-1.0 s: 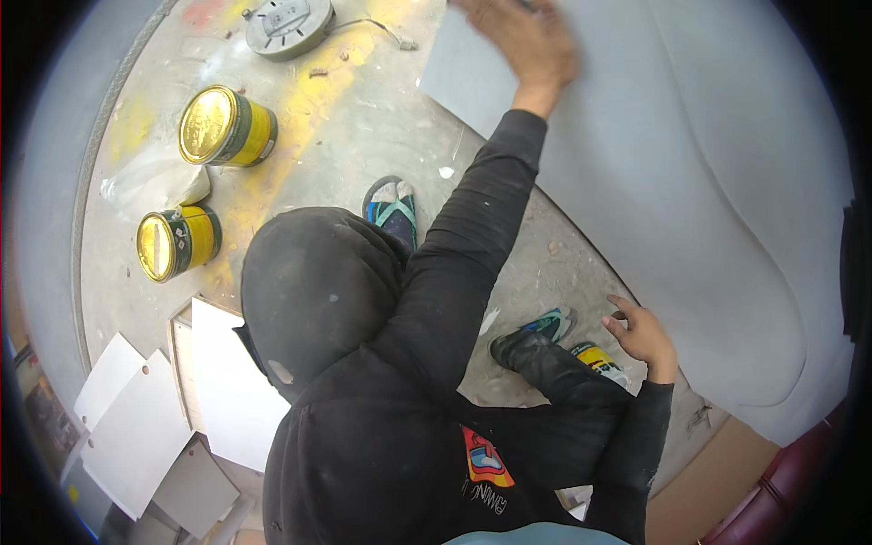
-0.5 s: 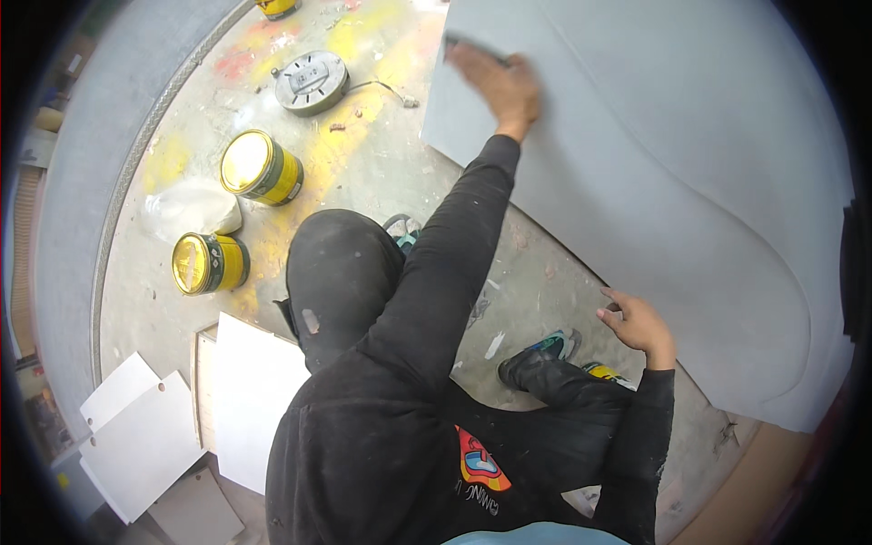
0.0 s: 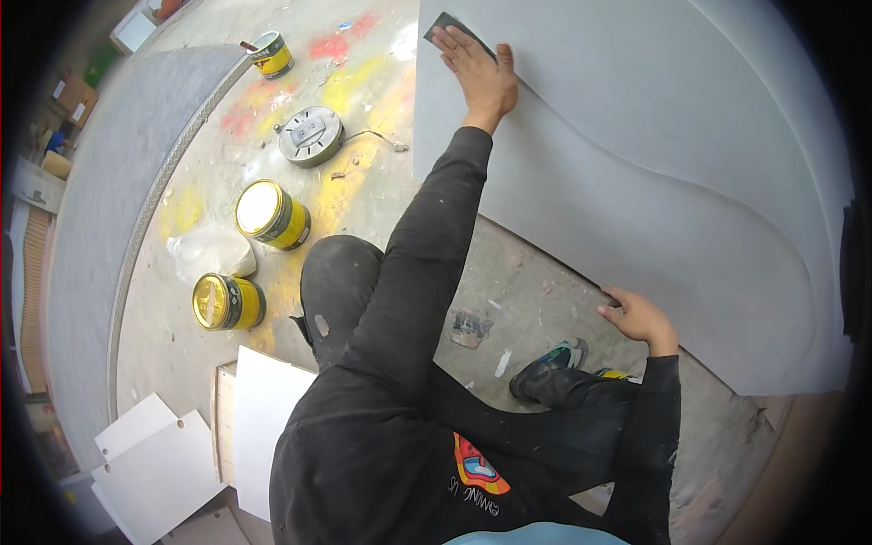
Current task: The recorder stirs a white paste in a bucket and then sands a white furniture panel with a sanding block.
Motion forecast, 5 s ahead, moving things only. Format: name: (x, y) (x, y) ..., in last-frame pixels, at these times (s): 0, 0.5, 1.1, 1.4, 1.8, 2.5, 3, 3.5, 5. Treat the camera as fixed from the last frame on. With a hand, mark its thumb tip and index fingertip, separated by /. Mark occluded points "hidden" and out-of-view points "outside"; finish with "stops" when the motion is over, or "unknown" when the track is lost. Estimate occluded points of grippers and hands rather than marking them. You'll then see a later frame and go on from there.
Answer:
dark rectangular sanding block: (458, 40) (440, 25) (600, 185) (603, 185) (592, 183) (678, 226) (638, 288) (600, 271) (612, 287)
left hand: (507, 50)/(452, 35) (484, 26)/(433, 20) (613, 173)/(582, 168) (610, 147)/(595, 154) (592, 218)/(568, 182) (494, 304)/(518, 254) (509, 303)/(532, 263) (531, 312)/(552, 274) (508, 319)/(529, 284)
right hand: (602, 309)/(608, 287) (604, 309)/(608, 287) (605, 234)/(596, 226) (584, 241)/(600, 200) (558, 218)/(574, 179) (638, 188)/(679, 221) (660, 284)/(641, 295) (617, 258)/(601, 271) (632, 274)/(623, 279)

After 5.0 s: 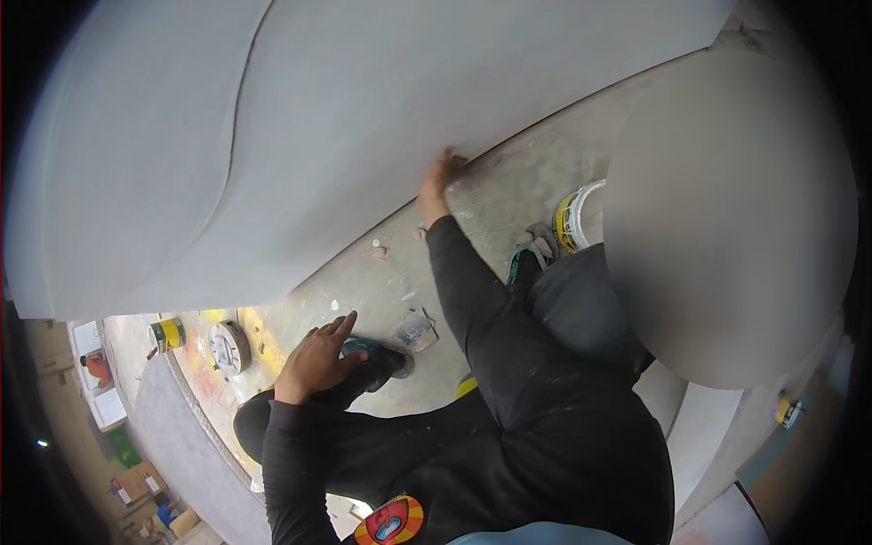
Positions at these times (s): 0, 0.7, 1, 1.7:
dark rectangular sanding block: (454, 163) (485, 16) outside outside
right hand: (445, 136)/(459, 139) (406, 38)/(468, 17) outside outside

